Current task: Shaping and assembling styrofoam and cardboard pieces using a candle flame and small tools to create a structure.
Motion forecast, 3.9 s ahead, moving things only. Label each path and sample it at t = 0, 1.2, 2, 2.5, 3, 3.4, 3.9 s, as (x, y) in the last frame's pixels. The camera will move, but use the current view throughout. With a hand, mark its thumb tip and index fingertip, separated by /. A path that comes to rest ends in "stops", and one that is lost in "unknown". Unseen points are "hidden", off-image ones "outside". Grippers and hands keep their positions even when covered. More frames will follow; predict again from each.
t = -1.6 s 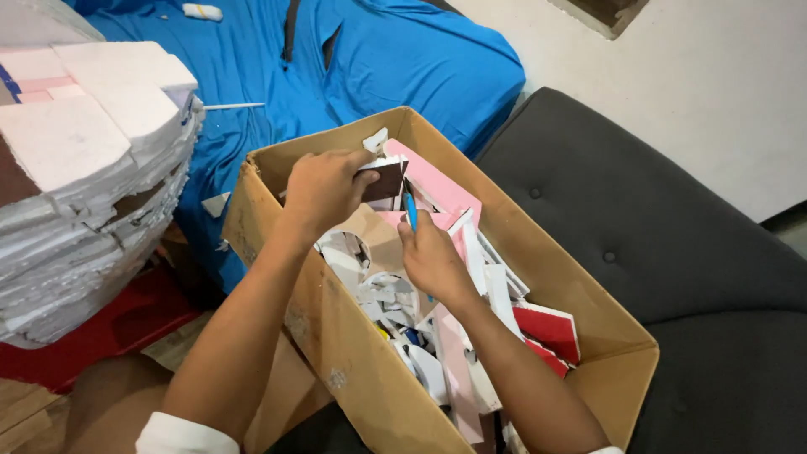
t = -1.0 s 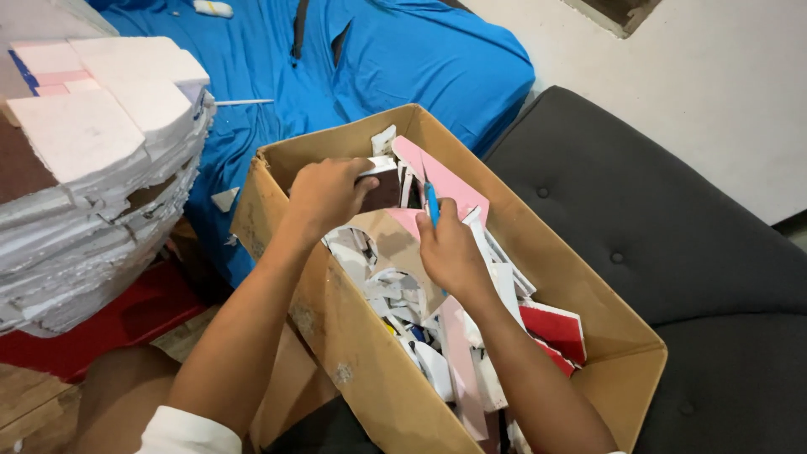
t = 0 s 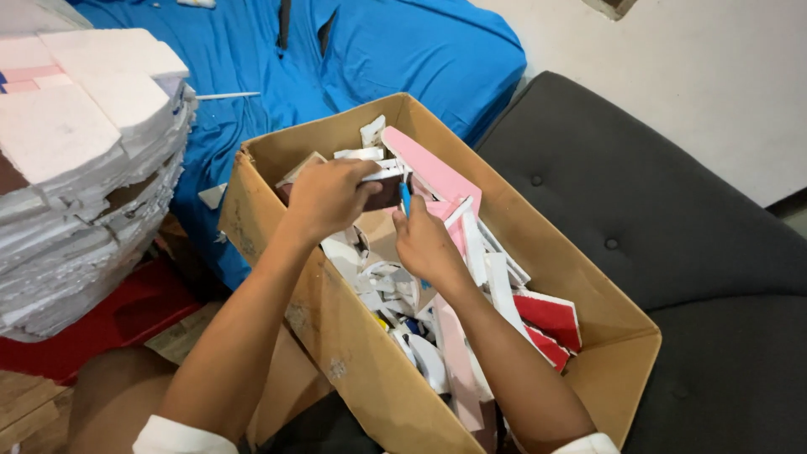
brown-faced rectangular styrofoam piece: (378, 185) (374, 181) (376, 184) (375, 184) (358, 186) (322, 142) (208, 166)
blue utility knife: (406, 203) (402, 209) (405, 220) (436, 179) (436, 170) (393, 159) (347, 151)
left hand: (370, 186)/(374, 174) (369, 176)/(370, 165) (373, 173)/(373, 162) (370, 174)/(373, 161) (363, 175)/(370, 162) (302, 131)/(295, 121) (190, 170)/(193, 147)
right hand: (398, 214)/(404, 220) (396, 220)/(400, 227) (400, 227)/(408, 232) (416, 187)/(417, 172) (411, 180)/(419, 166) (362, 174)/(373, 156) (330, 161)/(328, 150)

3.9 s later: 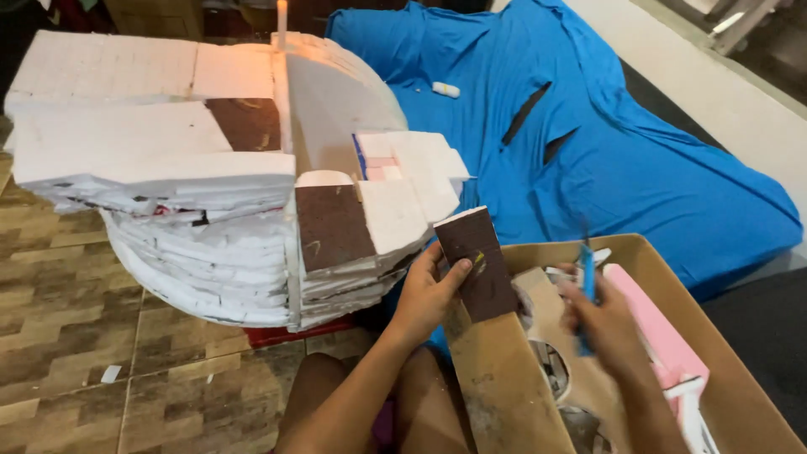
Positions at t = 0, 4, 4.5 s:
brown-faced rectangular styrofoam piece: (477, 265) hidden (421, 112)
short glue stick with burnt tip: hidden outside (529, 157)
right hand: (567, 288)/(562, 272) (370, 8)/(364, 9) (534, 165)/(530, 163)

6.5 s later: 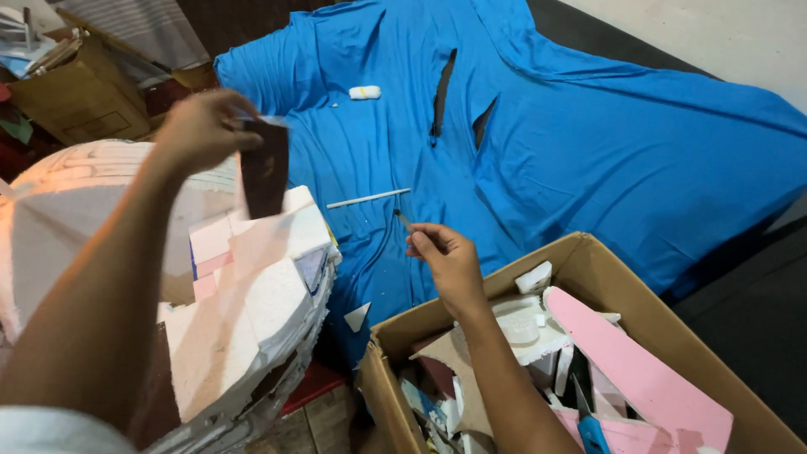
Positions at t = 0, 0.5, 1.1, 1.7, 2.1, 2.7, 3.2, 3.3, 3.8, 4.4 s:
brown-faced rectangular styrofoam piece: (264, 168) (262, 198) (281, 206) (283, 200) (282, 201) (278, 196) (274, 206) (272, 211) (272, 211) (285, 211)
short glue stick with burnt tip: (406, 223) (406, 224) (400, 226) (400, 227) (402, 225) (401, 224) (399, 228) (403, 232) (414, 235) (427, 231)
left hand: (249, 149)/(253, 118) (225, 207)/(211, 224) (273, 220)/(274, 189) (276, 221)/(276, 196) (258, 223)/(269, 201) (238, 221)/(265, 194) (226, 212)/(260, 192) (226, 198)/(244, 184) (263, 209)/(270, 187) (272, 231)/(271, 214)
right hand: (416, 236)/(410, 228) (417, 236)/(411, 228) (410, 237)/(406, 229) (410, 238)/(405, 230) (413, 239)/(407, 231) (412, 238)/(407, 230) (412, 242)/(406, 233) (416, 246)/(410, 237) (423, 248)/(420, 238) (434, 245)/(433, 237)

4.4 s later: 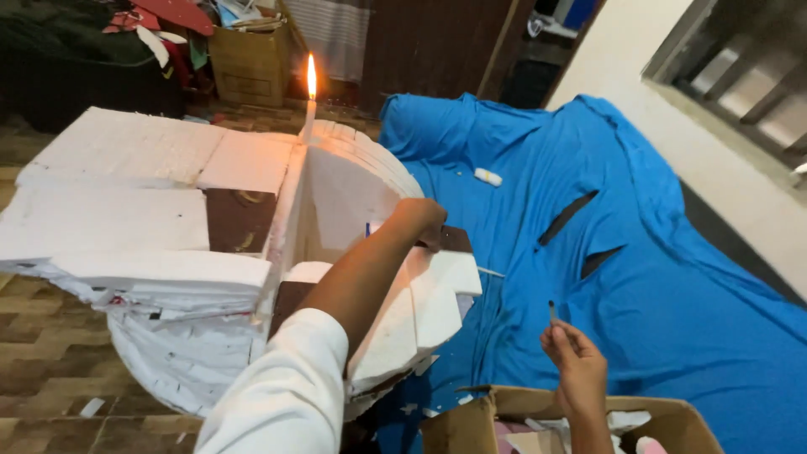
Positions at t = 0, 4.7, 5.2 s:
brown-faced rectangular styrofoam piece: (446, 240) hidden outside
short glue stick with burnt tip: (554, 317) (280, 348) outside
right hand: (558, 332)/(554, 324) (297, 363)/(299, 336) outside

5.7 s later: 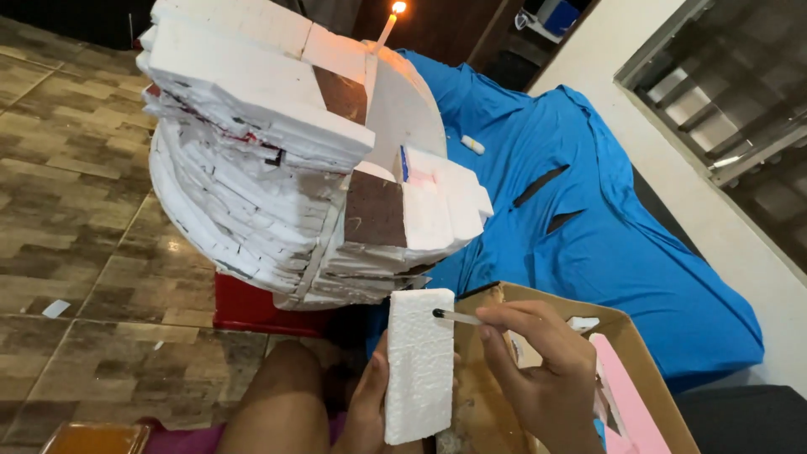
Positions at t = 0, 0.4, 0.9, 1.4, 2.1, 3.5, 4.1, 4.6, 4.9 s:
brown-faced rectangular styrofoam piece: (420, 366) (420, 369) (416, 368) (418, 369) (415, 369) (388, 342) stops
short glue stick with burnt tip: (462, 318) (448, 316) (448, 320) (447, 316) (443, 329) (412, 408) (412, 397) (407, 410) (412, 394)
left hand: (375, 354)/(419, 316) (376, 355)/(418, 319) (372, 358)/(412, 320) (376, 359)/(414, 320) (372, 359)/(406, 321) (338, 340)/(395, 311) (332, 339)/(392, 312) (340, 351)/(372, 308) (339, 347)/(389, 313)
right hand: (482, 338)/(483, 316) (470, 337)/(473, 314) (469, 341)/(471, 317) (470, 340)/(469, 319) (452, 359)/(458, 351) (433, 424)/(421, 403) (432, 418)/(424, 406) (425, 421)/(419, 408) (432, 407)/(424, 391)

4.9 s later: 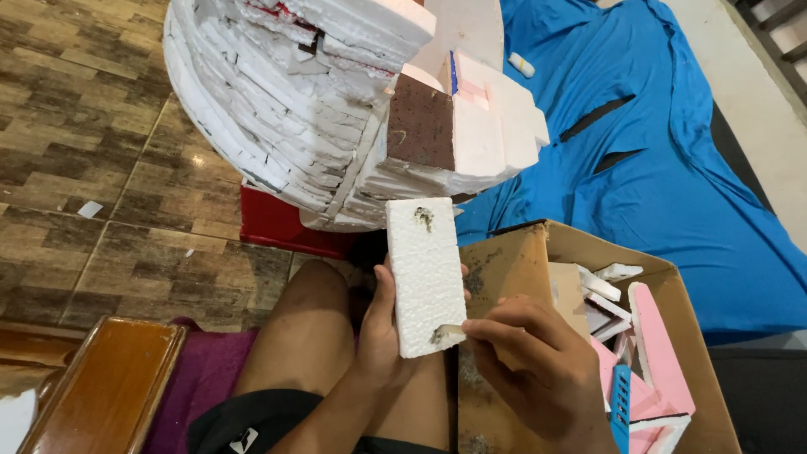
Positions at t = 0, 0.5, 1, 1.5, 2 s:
brown-faced rectangular styrofoam piece: (426, 276) (428, 276) (450, 293) (462, 302) (445, 290)
short glue stick with burnt tip: (453, 330) (460, 321) (482, 291) (509, 265) (463, 319)
left hand: (376, 271)/(431, 242) (376, 266)/(441, 247) (403, 283)/(447, 243) (414, 288)/(463, 259) (397, 280)/(442, 246)
right hand: (472, 346)/(468, 329) (478, 337)/(478, 323) (496, 308)/(503, 291) (521, 282)/(531, 262) (483, 342)/(480, 321)

